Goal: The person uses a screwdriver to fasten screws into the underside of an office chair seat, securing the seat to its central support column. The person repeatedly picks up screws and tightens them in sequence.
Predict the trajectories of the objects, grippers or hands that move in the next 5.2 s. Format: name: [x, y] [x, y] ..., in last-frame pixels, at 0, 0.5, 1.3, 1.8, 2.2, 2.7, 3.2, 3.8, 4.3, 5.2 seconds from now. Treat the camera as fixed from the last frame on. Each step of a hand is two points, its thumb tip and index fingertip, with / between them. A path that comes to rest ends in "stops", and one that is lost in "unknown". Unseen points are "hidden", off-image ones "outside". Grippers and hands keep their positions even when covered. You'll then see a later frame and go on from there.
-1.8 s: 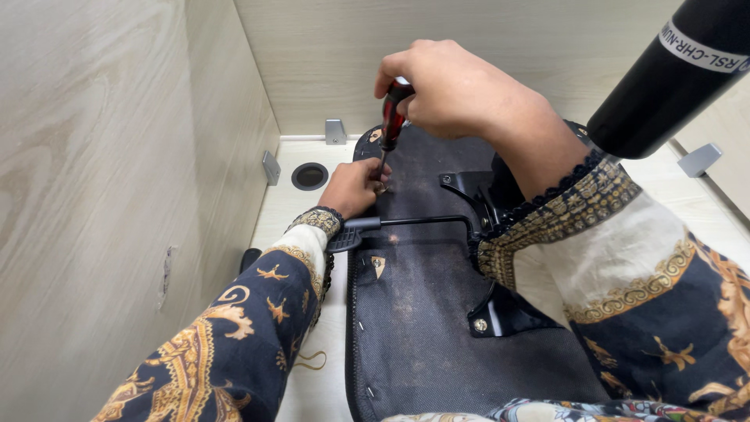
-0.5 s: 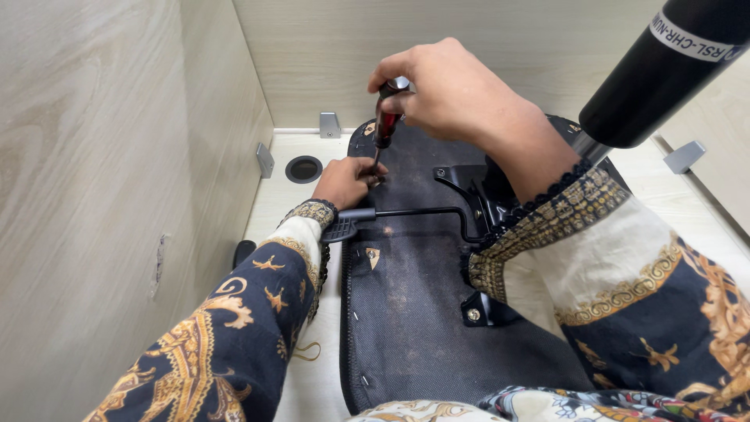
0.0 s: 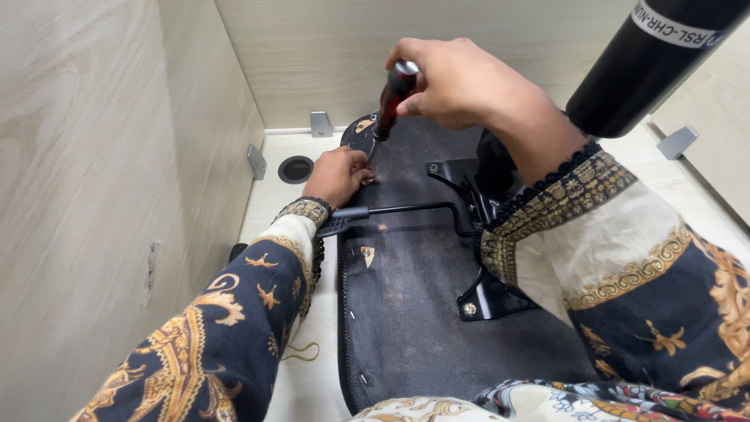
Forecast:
red and black screwdriver: [388, 113] [389, 220] [423, 210] [419, 205] [415, 195] [412, 129] [409, 114] [388, 112] [385, 109] [378, 116]
right hand: [399, 106]/[395, 61] [392, 192]/[333, 160] [416, 188]/[379, 193] [418, 202]/[391, 198] [402, 197]/[386, 183] [389, 146]/[397, 137] [380, 131]/[395, 134] [368, 129]/[390, 115] [372, 127]/[395, 87] [379, 103]/[376, 87]

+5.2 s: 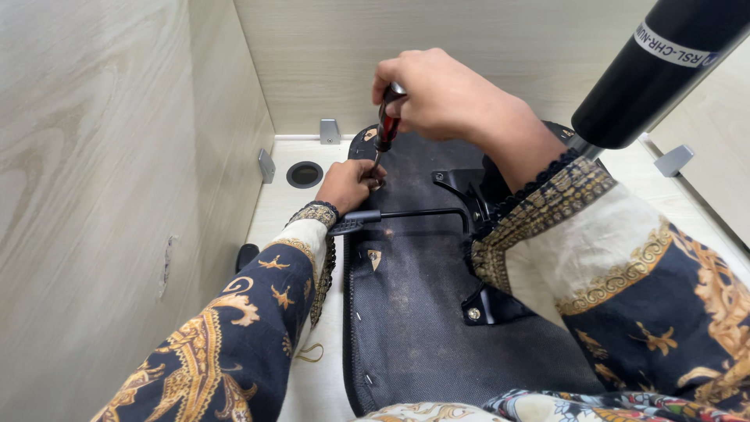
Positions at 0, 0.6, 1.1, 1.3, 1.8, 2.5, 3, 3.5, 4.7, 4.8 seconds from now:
red and black screwdriver: [388, 127] [386, 124] [402, 126] [400, 127] [397, 123] [395, 128] [385, 128] [384, 127] [399, 130] [402, 133]
left hand: [376, 181]/[382, 173] [377, 184]/[381, 179] [377, 181]/[383, 175] [376, 183]/[384, 175] [375, 185]/[379, 178] [379, 181]/[387, 172] [374, 181]/[380, 173] [374, 184]/[378, 174] [390, 182]/[390, 167] [390, 171]/[393, 170]
right hand: [390, 114]/[387, 100] [384, 107]/[376, 87] [386, 95]/[412, 92] [394, 101]/[409, 99] [400, 108]/[393, 90] [386, 105]/[408, 93] [398, 111]/[381, 94] [390, 109]/[376, 91] [378, 95]/[420, 110] [378, 98]/[421, 109]

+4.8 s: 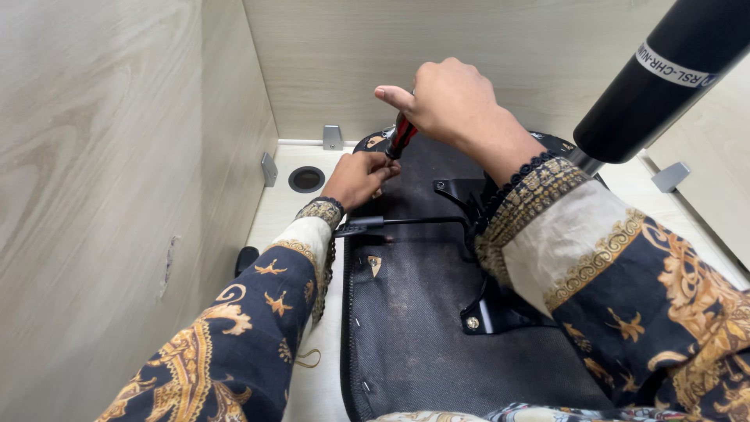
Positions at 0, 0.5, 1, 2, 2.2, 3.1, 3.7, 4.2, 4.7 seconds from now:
left hand: [390, 173]/[392, 172] [396, 161]/[389, 159] [392, 149]/[385, 136] [402, 146]/[389, 127] [396, 151]/[390, 131] [402, 154]/[388, 133] [396, 152]/[387, 131] [397, 147]/[389, 129] [397, 159]/[392, 134]
right hand: [380, 101]/[421, 112] [373, 96]/[415, 112] [395, 135]/[385, 103] [377, 99]/[420, 115] [398, 125]/[399, 97] [379, 113]/[410, 93] [378, 112]/[405, 94] [393, 119]/[398, 108] [395, 137]/[397, 103]

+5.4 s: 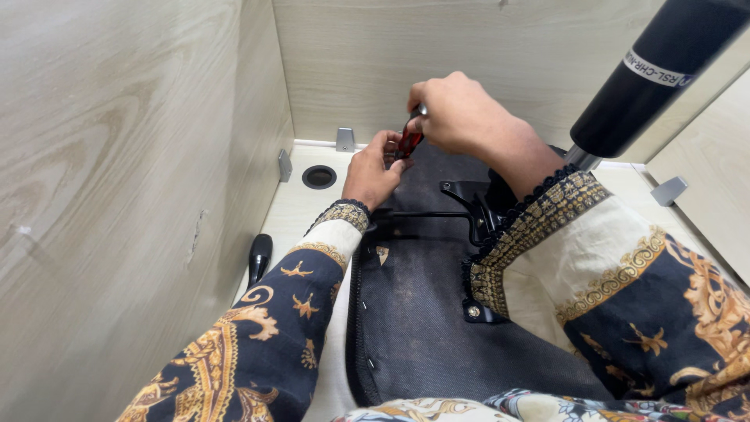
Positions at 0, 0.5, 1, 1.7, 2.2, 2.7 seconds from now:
right hand: [404, 125]/[418, 116] [422, 124]/[414, 107] [406, 124]/[408, 103] [409, 134]/[410, 113] [397, 133]/[401, 106] [389, 115]/[425, 128]

